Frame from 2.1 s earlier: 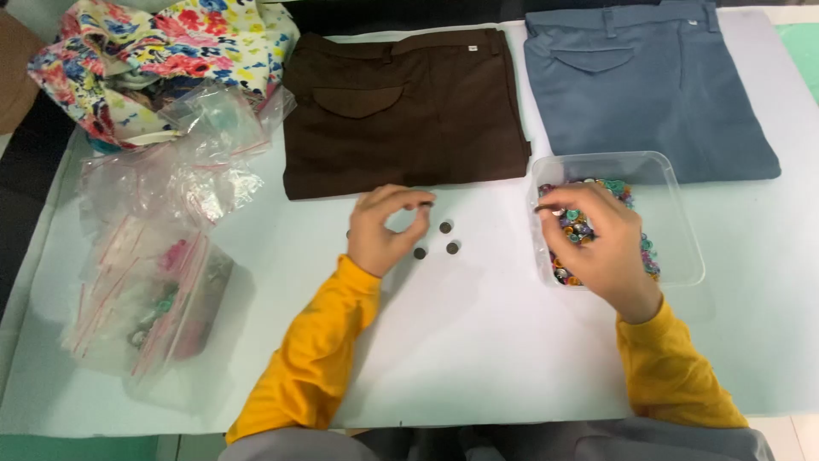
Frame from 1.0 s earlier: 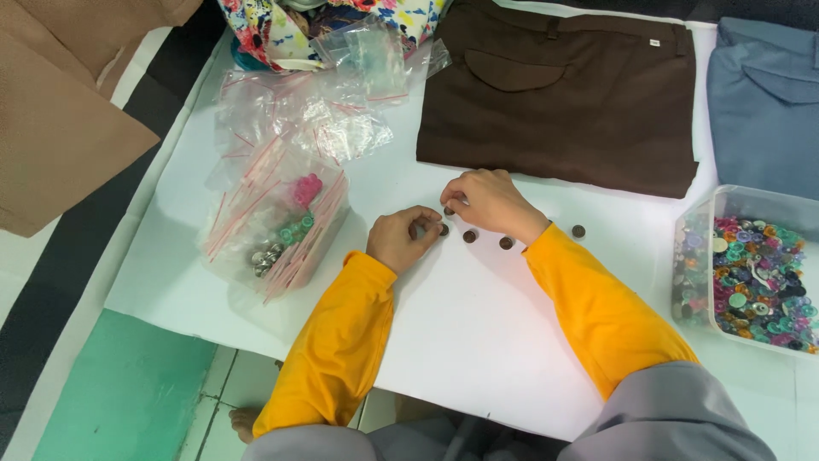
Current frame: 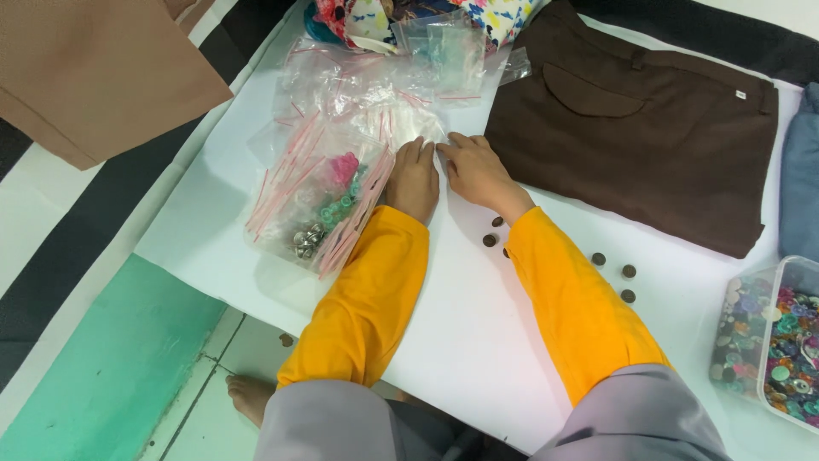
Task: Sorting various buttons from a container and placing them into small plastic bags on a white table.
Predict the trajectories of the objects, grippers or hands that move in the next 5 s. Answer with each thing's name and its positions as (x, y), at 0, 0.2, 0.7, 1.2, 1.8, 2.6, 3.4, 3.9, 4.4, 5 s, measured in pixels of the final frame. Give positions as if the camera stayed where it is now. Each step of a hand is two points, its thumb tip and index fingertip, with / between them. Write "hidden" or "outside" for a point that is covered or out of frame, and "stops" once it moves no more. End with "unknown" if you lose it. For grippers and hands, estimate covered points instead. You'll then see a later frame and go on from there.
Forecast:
small clear zip bag: hidden (433, 146) (447, 150) (530, 205) (509, 189) (533, 238) (519, 224) stops
left hand: (430, 165)/(431, 145) (430, 164)/(435, 151) (452, 163)/(451, 160) (513, 194)/(518, 189) (477, 184)/(484, 177) (542, 266)/(562, 213) (540, 241)/(534, 195) (537, 230)/(532, 187) (526, 227)/(535, 204) (531, 240)/(539, 191)
right hand: (451, 164)/(440, 147) (459, 160)/(449, 147) (470, 164)/(460, 139) (529, 222)/(520, 204) (529, 227)/(521, 217) (539, 252)/(544, 262) (541, 234)/(552, 214) (549, 221)/(546, 211) (545, 232)/(538, 228) (543, 238)/(533, 230)

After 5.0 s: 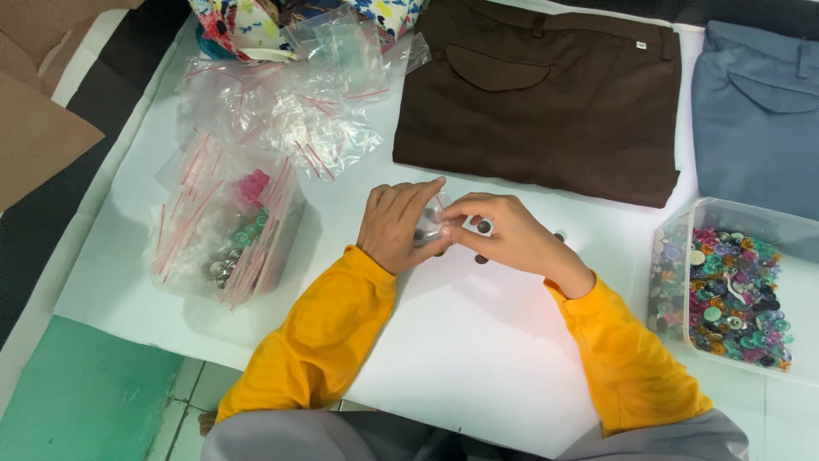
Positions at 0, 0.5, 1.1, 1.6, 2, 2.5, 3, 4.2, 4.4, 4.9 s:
small clear zip bag: (429, 218) (404, 193) (398, 191) (426, 253) (424, 257) (418, 248) (382, 196) (431, 244) (427, 237) (411, 219)
dark brown metal-backed button: (418, 236) (418, 236) (435, 232) (455, 227) (445, 234) (412, 264) (395, 222) hidden hidden hidden
dark brown metal-backed button: (480, 259) (480, 259) (480, 259) (480, 259) (480, 259) (480, 259) (480, 259) (480, 259) (480, 259) (482, 236)
left hand: (451, 232)/(443, 182) (428, 207)/(413, 157) (421, 202)/(403, 148) (421, 232)/(473, 239) (422, 226)/(473, 245) (422, 222)/(460, 229) (353, 164)/(402, 146) (423, 220)/(469, 224) (417, 204)/(470, 208) (394, 182)/(444, 183)
right hand: (449, 231)/(439, 225) (456, 199)/(441, 177) (420, 247)/(412, 241) (455, 221)/(443, 217) (445, 229)/(439, 222) (445, 242)/(450, 255) (427, 249)/(421, 227) (469, 219)/(453, 199) (485, 224)/(479, 207) (476, 253)/(472, 251)

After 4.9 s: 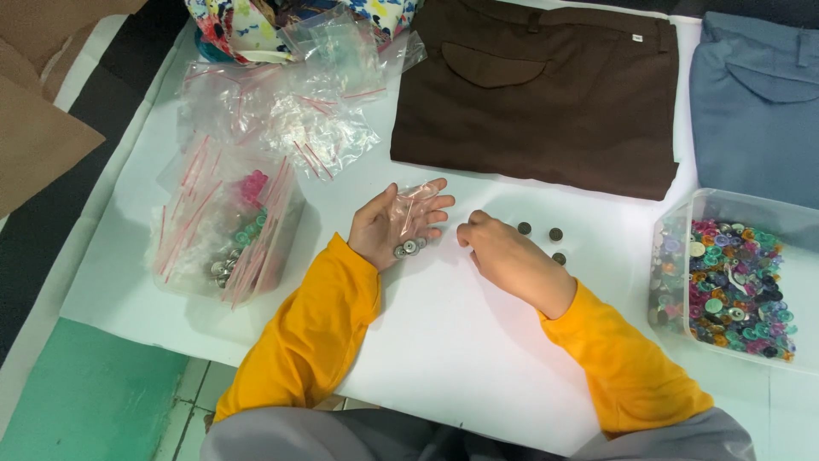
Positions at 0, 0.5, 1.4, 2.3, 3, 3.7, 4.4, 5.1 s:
small clear zip bag: (411, 220) (429, 241) (432, 256) (424, 230) (446, 232) (519, 275) (505, 242) (503, 248)
dark brown metal-backed button: (482, 228) (483, 202) (455, 223) hidden hidden hidden hidden hidden
dark brown metal-backed button: (483, 210) (488, 197) (460, 220) hidden hidden hidden hidden hidden
dark brown metal-backed button: (514, 257) (514, 257) (514, 257) (514, 257) (511, 270) (556, 253) hidden hidden
dark brown metal-backed button: (523, 228) (523, 228) (523, 228) (523, 228) (542, 238) (566, 252) hidden hidden
dark brown metal-backed button: (555, 234) (555, 234) (555, 234) (555, 234) (555, 234) hidden hidden (592, 237)
dark brown metal-backed button: (558, 259) hidden hidden hidden hidden hidden (559, 260) (586, 232)
left hand: (392, 183)/(443, 184) (416, 215)/(468, 217) (425, 235)/(471, 243) (402, 196)/(456, 200) (434, 195)/(482, 200) (518, 248)/(561, 268) (495, 212)/(543, 211) (497, 222)/(540, 217)
right hand: (475, 253)/(472, 251) (481, 214)/(474, 196) (454, 236)/(448, 220) (510, 232)/(502, 205) (516, 273)/(508, 270) (568, 263)/(548, 249) (552, 278)/(549, 235) (573, 236)/(568, 223)

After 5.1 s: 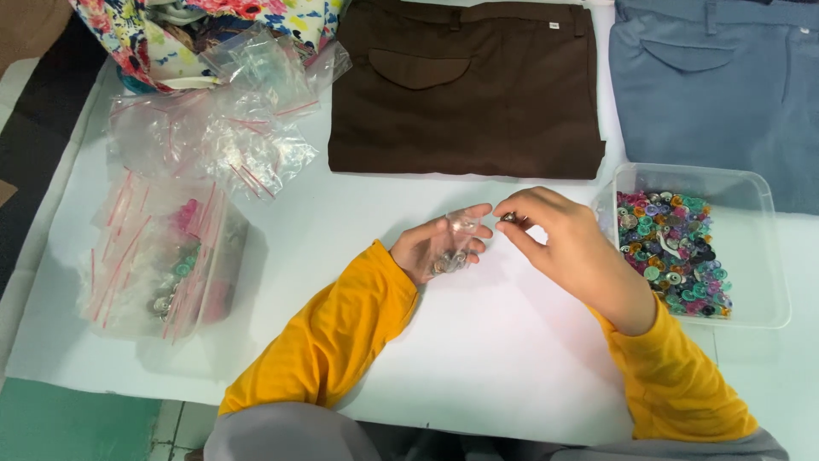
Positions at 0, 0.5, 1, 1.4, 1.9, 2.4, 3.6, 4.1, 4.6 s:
small clear zip bag: (452, 243) (457, 267) (469, 256) (477, 227) (458, 204) (482, 198) (481, 200) (490, 204) (495, 205)
dark brown metal-backed button: (522, 223) (488, 246) hidden hidden hidden hidden hidden hidden hidden
dark brown metal-backed button: (508, 219) (470, 254) hidden hidden hidden hidden hidden hidden hidden
left hand: (440, 219)/(484, 208) (454, 260)/(489, 255) (463, 243)/(506, 231) (457, 214)/(466, 209) (450, 207)/(457, 197) (478, 234)/(471, 214) (472, 232)/(466, 228) (479, 232)/(477, 218) (481, 236)/(477, 214)
right hand: (505, 224)/(498, 212) (473, 259)/(468, 253) (488, 248)/(486, 249) (502, 208)/(501, 205) (475, 224)/(509, 181) (494, 211)/(490, 214) (484, 223)/(478, 219) (486, 218)/(482, 213) (493, 219)/(493, 209)

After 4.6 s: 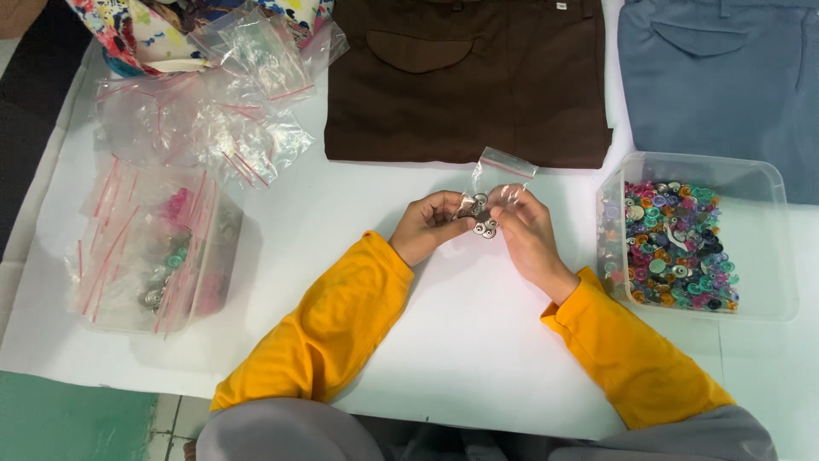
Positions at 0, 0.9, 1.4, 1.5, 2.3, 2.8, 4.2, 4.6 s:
small clear zip bag: (494, 192) (484, 212) (475, 217) (475, 217) (495, 195) (494, 200) (488, 210) (478, 217)
left hand: (479, 224)/(476, 201) (467, 215)/(467, 211) (461, 214)/(461, 205) (460, 214)/(459, 205) (473, 225)/(474, 213) (471, 221)/(471, 210) (478, 232)/(474, 210) (478, 237)/(474, 216)
right hand: (491, 206)/(492, 195) (474, 212)/(475, 207) (471, 216)/(479, 195) (474, 219)/(480, 197) (481, 210)/(481, 201) (487, 204)/(486, 203) (482, 214)/(482, 212) (479, 222)/(476, 224)

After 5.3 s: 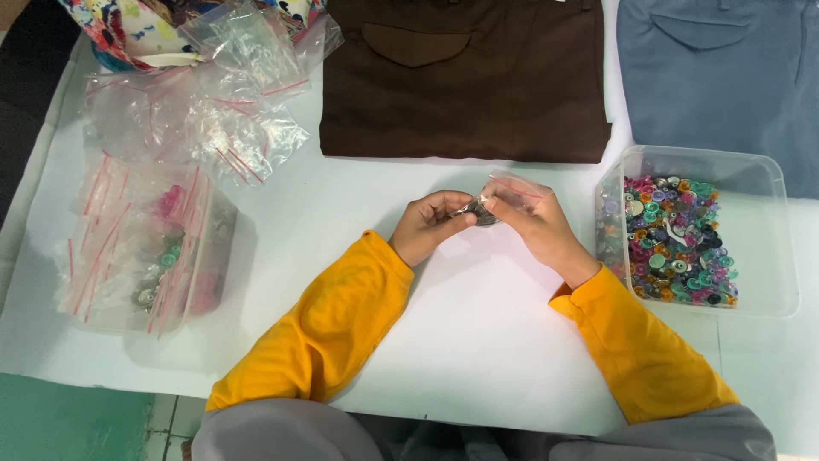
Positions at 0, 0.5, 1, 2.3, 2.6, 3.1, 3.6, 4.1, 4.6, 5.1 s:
small clear zip bag: (494, 201) (481, 187) (469, 184) (471, 188) (475, 198) (475, 212) (472, 221) (471, 223) (471, 237) (465, 228)
left hand: (479, 220)/(477, 199) (460, 209)/(465, 203) (466, 207)/(466, 204) (465, 208)/(461, 203) (457, 199)/(459, 193) (457, 202)/(457, 195) (454, 197)/(455, 194) (452, 196)/(451, 196) (468, 207)/(466, 205) (457, 198)/(457, 199)
right hand: (486, 200)/(483, 200) (491, 197)/(485, 184) (487, 196)/(485, 189) (483, 194)/(480, 197) (483, 205)/(484, 210) (494, 191)/(487, 189) (496, 195)/(494, 199) (496, 194)/(496, 201) (473, 211)/(476, 205) (485, 199)/(483, 203)

